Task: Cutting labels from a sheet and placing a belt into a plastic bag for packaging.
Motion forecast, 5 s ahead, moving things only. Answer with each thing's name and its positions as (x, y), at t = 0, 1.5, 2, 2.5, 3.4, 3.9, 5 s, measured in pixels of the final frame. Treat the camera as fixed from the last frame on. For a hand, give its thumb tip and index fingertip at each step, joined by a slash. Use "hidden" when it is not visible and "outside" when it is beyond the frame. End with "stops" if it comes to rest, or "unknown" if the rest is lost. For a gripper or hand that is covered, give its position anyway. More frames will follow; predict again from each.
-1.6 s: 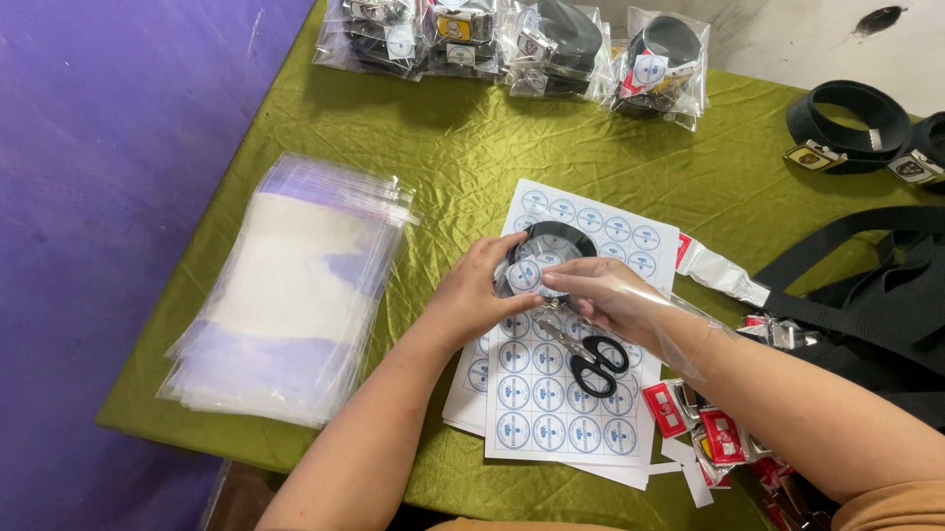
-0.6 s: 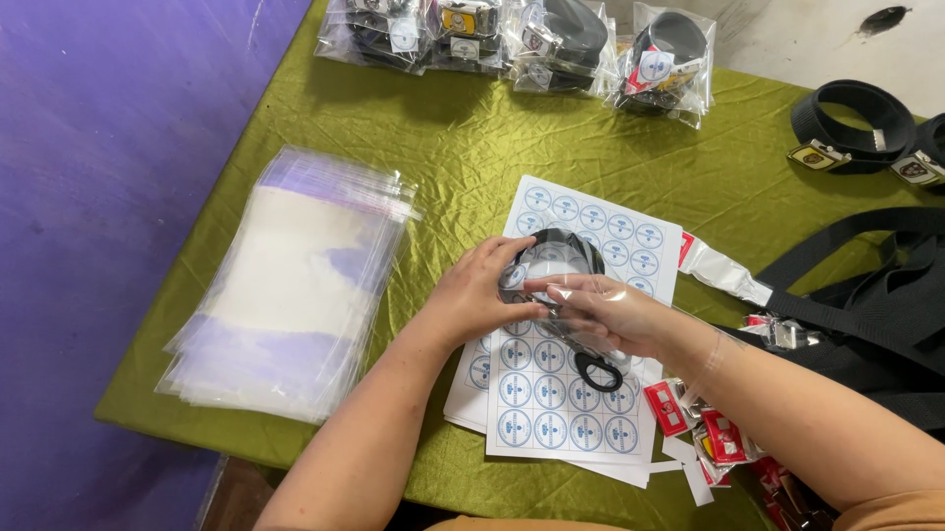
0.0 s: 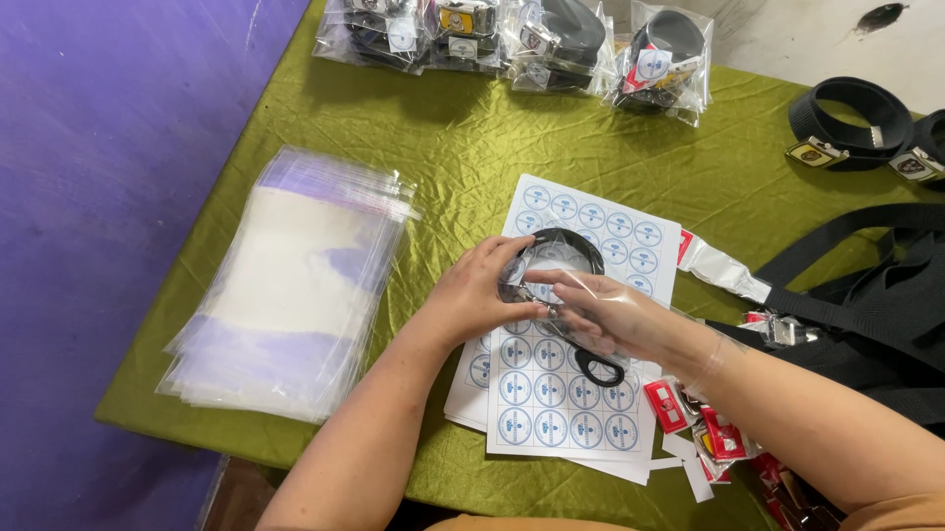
coiled black belt: (554, 270) (565, 265) (561, 281) (580, 291) (575, 301) (573, 305) (579, 299)
clear plastic bag: (605, 304) (613, 250) (602, 245) (620, 225) (602, 254) (596, 251) (589, 286)
small white label with blue logo: hidden (550, 298) (567, 327) (625, 318) (597, 326) (596, 331) hidden
left hand: (546, 316)/(532, 242) (513, 244)/(506, 218) (523, 245)/(499, 269) (538, 245)/(542, 232) (526, 244)/(528, 243) (517, 242)/(518, 255) (554, 314)/(547, 250)
right hand: (559, 291)/(526, 279) (631, 269)/(636, 273) (632, 267)/(634, 264) (672, 258)/(671, 259) (666, 270)/(657, 260) (673, 272)/(665, 263) (659, 278)/(652, 277)

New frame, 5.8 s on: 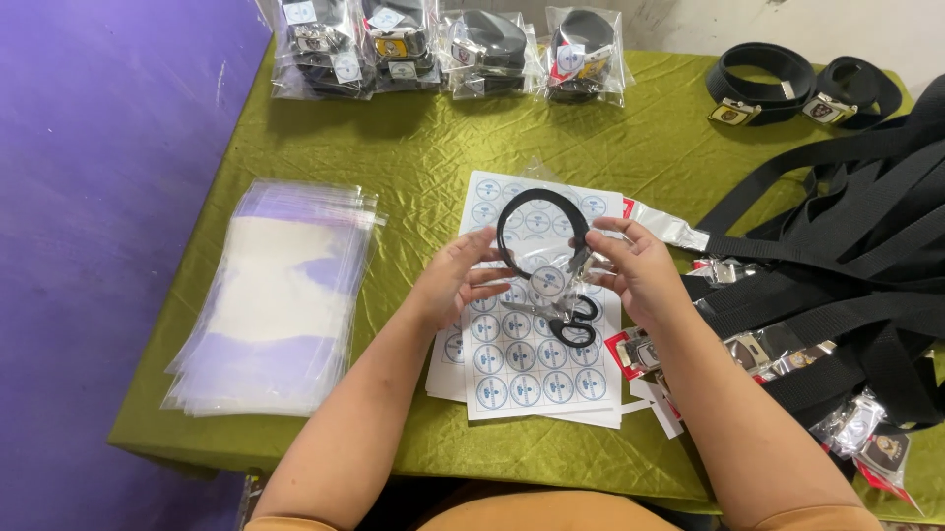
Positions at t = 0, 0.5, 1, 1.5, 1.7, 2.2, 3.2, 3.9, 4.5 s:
coiled black belt: (542, 236) (534, 226) (531, 216) (538, 60) outside (492, 8) (487, 21) (485, 33) (485, 33)
clear plastic bag: (542, 239) (535, 228) (533, 216) (554, 52) outside (491, 2) (489, 18) (487, 34) (487, 34)
small white label with blue logo: (548, 280) (528, 272) (535, 260) (551, 111) (528, 24) (490, 22) (509, 32) stops
left hand: (490, 228)/(501, 235) (497, 238)/(498, 231) (499, 236)/(495, 228) (498, 237)/(492, 225) (497, 238)/(494, 226) (506, 243)/(505, 232) (515, 249)/(514, 240) stops
right hand: (588, 236)/(595, 224) (577, 244)/(580, 224) (562, 250)/(567, 240) (576, 90)/(594, 77) (552, 6)/outside (514, 10)/(552, 21) (528, 10)/(540, 4) (526, 2)/outside (579, 89)/(572, 67)

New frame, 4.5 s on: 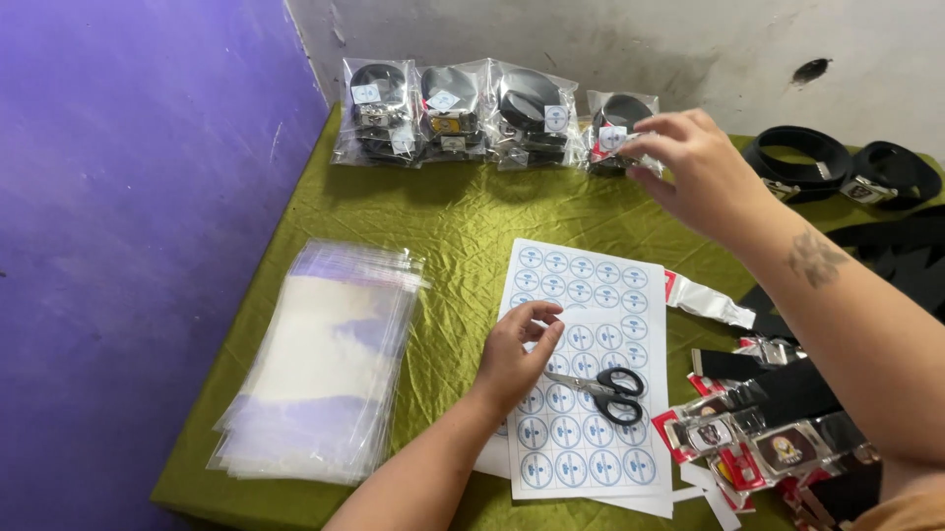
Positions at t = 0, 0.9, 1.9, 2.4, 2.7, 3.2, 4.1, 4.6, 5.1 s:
black belt with silver buckle: (760, 398) (760, 398) (760, 398) (765, 411) (759, 411) (758, 414) (730, 386) (635, 387) (640, 316)
left hand: (563, 328)/(562, 313) (542, 319)/(544, 310) (550, 327)/(553, 320) (549, 326)/(552, 320) (550, 327)/(553, 319) (551, 328)/(555, 319) (595, 369)/(590, 331) (605, 385)/(611, 348) (463, 288)/(474, 282)
right hand: (629, 175)/(622, 154) (786, 361)/(780, 336) (775, 446)/(777, 428) (753, 430)/(744, 399) (755, 427)/(757, 412) (757, 405)/(757, 406) (706, 385)/(703, 358) (615, 392)/(612, 360) (723, 326)/(721, 315)

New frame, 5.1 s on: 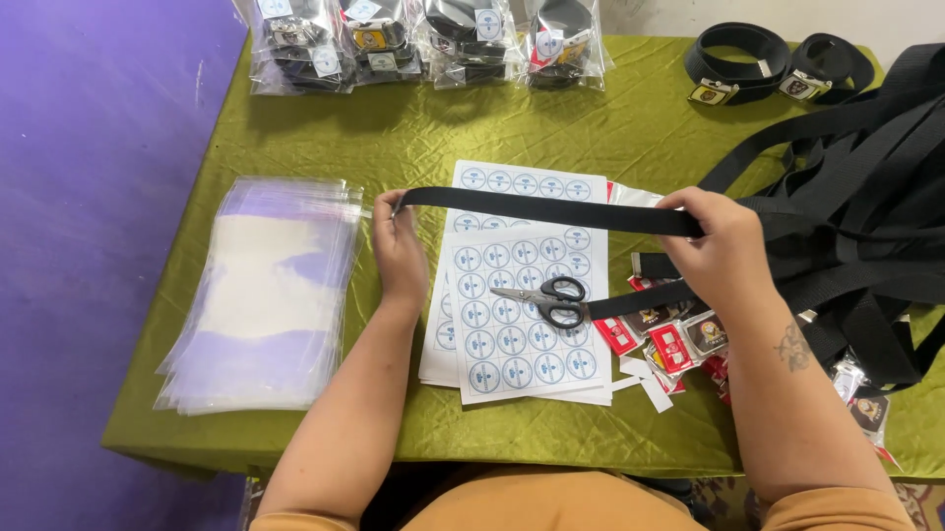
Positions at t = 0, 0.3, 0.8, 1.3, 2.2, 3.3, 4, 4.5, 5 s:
black belt with silver buckle: (569, 212) (598, 202) (576, 251) (531, 190) (499, 214) (517, 276) (528, 260) (527, 247) (530, 249)
left hand: (401, 209)/(412, 202) (401, 205)/(402, 197) (500, 244)/(504, 214) (337, 202)/(372, 204) (539, 278)/(508, 224) (535, 275)/(536, 248) (535, 268)/(534, 255) (527, 258)/(523, 243) (532, 260)/(524, 242)
right hand: (658, 223)/(655, 212) (699, 184)/(720, 213) (588, 185)/(615, 213) (627, 157)/(647, 192) (595, 220)/(596, 231) (605, 217)/(588, 218) (588, 230)/(590, 198) (559, 253)/(552, 251) (546, 261)/(534, 246)

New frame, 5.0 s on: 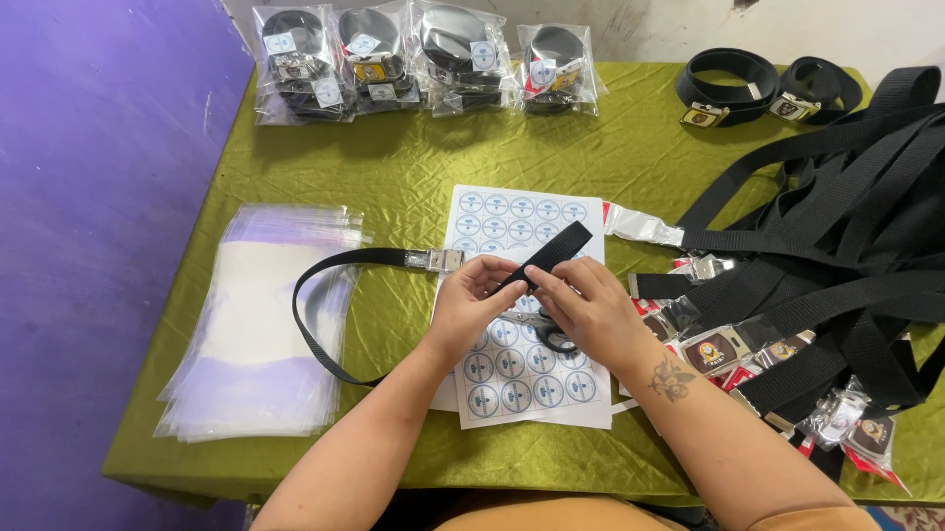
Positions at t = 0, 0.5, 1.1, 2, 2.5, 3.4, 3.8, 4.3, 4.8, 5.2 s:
black belt with silver buckle: (524, 274) (521, 281) (531, 279) (507, 291) (490, 289) (540, 275) (537, 265) (533, 272) stops
left hand: (526, 285)/(519, 267) (525, 286)/(528, 259) (529, 292)/(517, 277) (538, 305)/(505, 295) (521, 287)/(492, 267) (535, 304)/(529, 256) (528, 290)/(519, 254) (524, 292)/(521, 269) (525, 296)/(521, 251) (522, 294)/(517, 255)
right hand: (541, 286)/(528, 271) (552, 273)/(548, 264) (591, 247)/(592, 237) (522, 292)/(520, 287) (508, 323)/(512, 278) (575, 251)/(581, 229) (550, 280)/(567, 225) (570, 260)/(568, 254) (579, 253)/(581, 255) (566, 267)/(563, 262)

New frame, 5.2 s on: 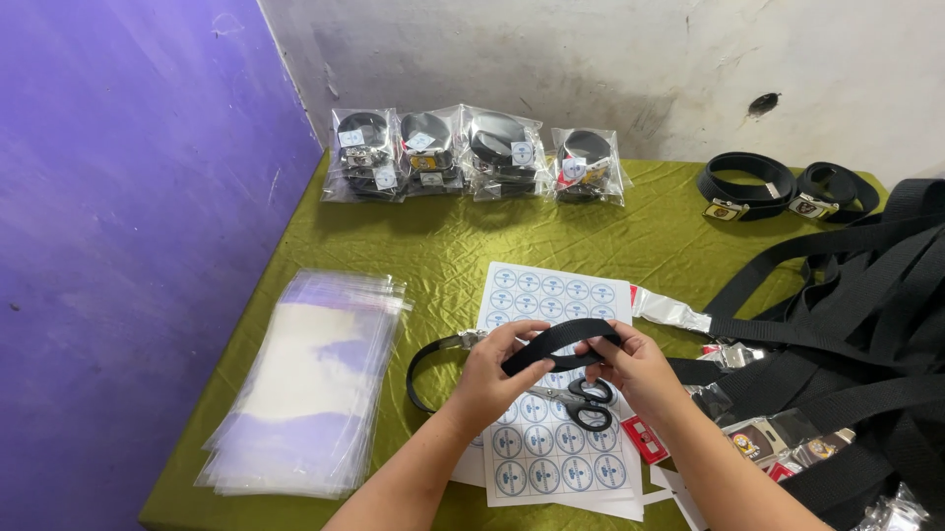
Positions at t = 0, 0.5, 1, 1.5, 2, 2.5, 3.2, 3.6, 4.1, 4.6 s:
black belt with silver buckle: (554, 345) (549, 363) (549, 353) (579, 350) (624, 285) (620, 276) (590, 261) (584, 258) (610, 266) (561, 267)
left hand: (549, 366)/(545, 328) (546, 371)/(553, 338) (549, 362)/(544, 320) (563, 391)/(552, 334) (585, 291)/(586, 300) (598, 272)/(592, 255) (576, 261)/(595, 275) (589, 271)/(598, 261) (602, 292)/(599, 272) (544, 265)/(564, 259)
right hand: (592, 342)/(588, 338) (573, 383)/(564, 346) (592, 356)/(572, 347) (599, 337)/(594, 338) (673, 273)/(661, 268) (620, 278)/(622, 273) (614, 273)/(634, 247) (585, 300)/(586, 294) (641, 274)/(619, 277) (563, 314)/(573, 308)

